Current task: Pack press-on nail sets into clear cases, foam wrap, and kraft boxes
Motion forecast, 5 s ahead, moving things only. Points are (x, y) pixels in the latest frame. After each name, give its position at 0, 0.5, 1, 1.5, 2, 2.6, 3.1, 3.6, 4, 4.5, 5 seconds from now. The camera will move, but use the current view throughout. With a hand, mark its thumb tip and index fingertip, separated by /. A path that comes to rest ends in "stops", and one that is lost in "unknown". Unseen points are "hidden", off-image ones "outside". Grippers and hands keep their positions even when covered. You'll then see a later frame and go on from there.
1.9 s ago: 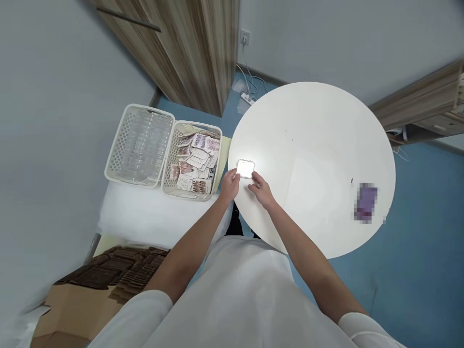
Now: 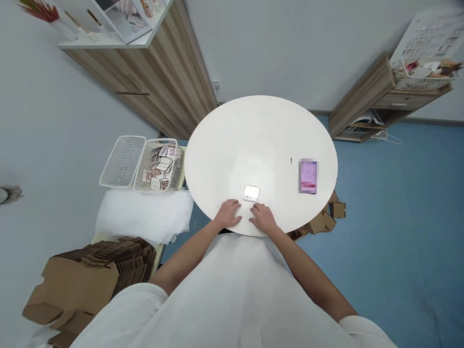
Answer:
white foam wrap sheet: (254, 189) (249, 192) (248, 192) (249, 185) (249, 184) (247, 193) (243, 199) (245, 198) (246, 199) (247, 198) (247, 191)
left hand: (241, 217)/(243, 207) (231, 211)/(236, 212) (227, 207)/(230, 208) (227, 201)/(231, 200) (237, 213)/(240, 205) (240, 217)/(240, 210) (238, 217)/(238, 213) (231, 200)/(229, 204) (228, 202)/(227, 203) (237, 217)/(243, 205) (241, 196)/(241, 192)
right hand: (251, 219)/(251, 213) (249, 220)/(251, 215) (262, 214)/(260, 216) (262, 207)/(261, 205) (249, 215)/(249, 208) (245, 218)/(247, 213) (245, 218)/(247, 217) (255, 204)/(253, 205) (259, 205)/(257, 202) (246, 219)/(247, 208) (249, 196)/(250, 196)

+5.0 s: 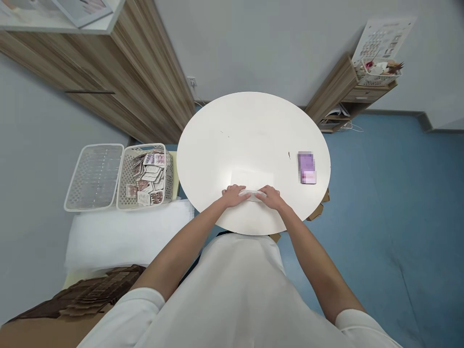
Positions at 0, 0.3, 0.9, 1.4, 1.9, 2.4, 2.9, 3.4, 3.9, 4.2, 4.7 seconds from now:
white foam wrap sheet: (252, 189) (249, 186) (252, 183) (259, 204) (259, 199) (258, 188) (264, 185) (267, 183) (265, 184) (264, 186) (257, 212)
left hand: (249, 195)/(246, 191) (238, 187)/(237, 189) (252, 204)/(255, 191) (257, 228)/(266, 209) (260, 228)/(268, 211) (254, 204)/(240, 198) (256, 195)/(254, 195) (266, 196)/(269, 198) (261, 198)/(263, 190) (262, 198)/(265, 188) (253, 216)/(260, 207)
right hand: (256, 194)/(256, 194) (260, 186)/(259, 185) (265, 191)/(269, 186) (276, 206)/(278, 207) (269, 210)/(270, 203) (265, 203)/(266, 192) (265, 202)/(265, 191) (269, 196)/(265, 191) (267, 192)/(266, 190) (266, 203)/(263, 186) (264, 219)/(259, 208)

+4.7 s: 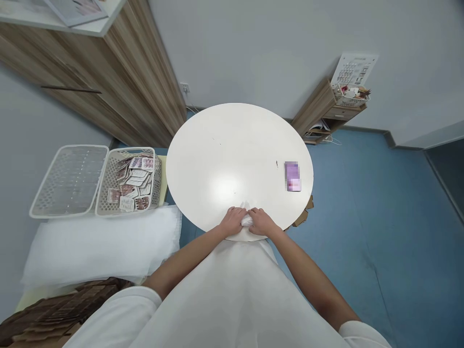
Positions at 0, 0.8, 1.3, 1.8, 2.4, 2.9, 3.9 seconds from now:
white foam wrap sheet: (246, 218) (247, 202) (248, 203) (238, 199) (183, 174) stops
left hand: (242, 222)/(249, 213) (243, 208)/(243, 200) (242, 208)/(237, 203) (232, 208)/(231, 202) (181, 188)/(176, 179) (180, 191)/(169, 181) (168, 251)/(167, 245)
right hand: (252, 225)/(248, 214) (253, 199)/(248, 194) (255, 206)/(256, 204) (246, 205)/(245, 201) (189, 185)/(193, 173) (190, 185)/(197, 171) (184, 229)/(185, 225)

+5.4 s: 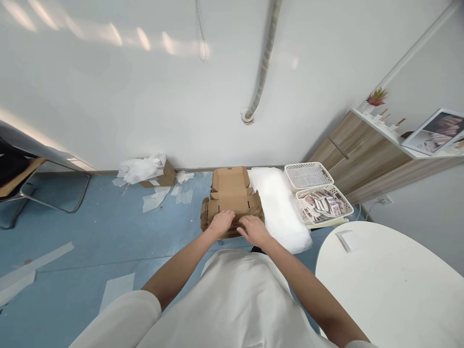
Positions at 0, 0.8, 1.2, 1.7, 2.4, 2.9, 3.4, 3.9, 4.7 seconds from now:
kraft cardboard box: (233, 193) (237, 191) (248, 197) (291, 209) (400, 336) (387, 346) (389, 347) (376, 336) (375, 341)
left hand: (233, 217)/(232, 220) (238, 222)/(243, 222) (241, 229)/(234, 213) (260, 223)/(255, 214) (347, 299)/(342, 301) (357, 321)/(352, 300) (352, 337)/(362, 341) (349, 329)/(368, 329) (337, 328)/(369, 321)
right hand: (241, 228)/(241, 222) (250, 213)/(256, 196) (270, 210)/(269, 202) (325, 241)/(324, 232) outside outside outside outside outside

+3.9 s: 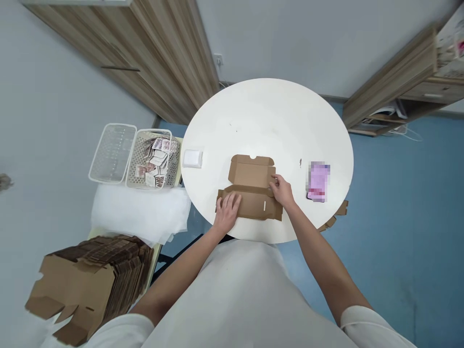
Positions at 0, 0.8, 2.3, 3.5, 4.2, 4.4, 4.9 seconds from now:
kraft cardboard box: (251, 189) (249, 196) (240, 201) (247, 203) (256, 201) (258, 196) (276, 176)
left hand: (236, 213)/(241, 197) (232, 223)/(234, 198) (215, 215)/(218, 208) (237, 237)/(232, 203) (243, 231)/(231, 203) (245, 221)/(239, 205) (265, 202)/(261, 186)
right hand: (273, 183)/(272, 176) (255, 227)/(257, 201) unknown

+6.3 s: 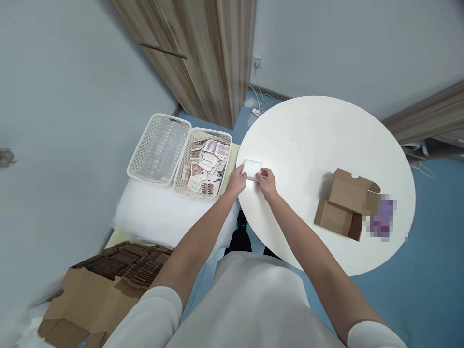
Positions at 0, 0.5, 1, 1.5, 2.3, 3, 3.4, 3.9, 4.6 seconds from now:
white foam wrap sheet: (252, 169) (270, 184) (311, 203) (296, 200) (280, 199) (280, 199) (280, 199) hidden hidden
kraft cardboard box: (345, 205) (345, 205) (345, 205) (345, 205) (340, 206) (316, 221) (318, 224) (317, 226) (311, 227)
left hand: (245, 174)/(242, 166) (269, 191)/(266, 185) (333, 219)/(333, 213) (333, 226)/(329, 216) (331, 191)/(326, 192) (294, 202)/(298, 199) (299, 203)/(305, 205) (307, 226)/(301, 213) (298, 246)/(299, 224)
right hand: (258, 174)/(261, 170) (287, 195)/(288, 190) (352, 228)/(348, 225) (338, 228)/(336, 220) (384, 210)/(356, 203) (367, 234)/(339, 219) (373, 234)/(341, 221) (353, 238)/(337, 224) (321, 252)/(326, 233)

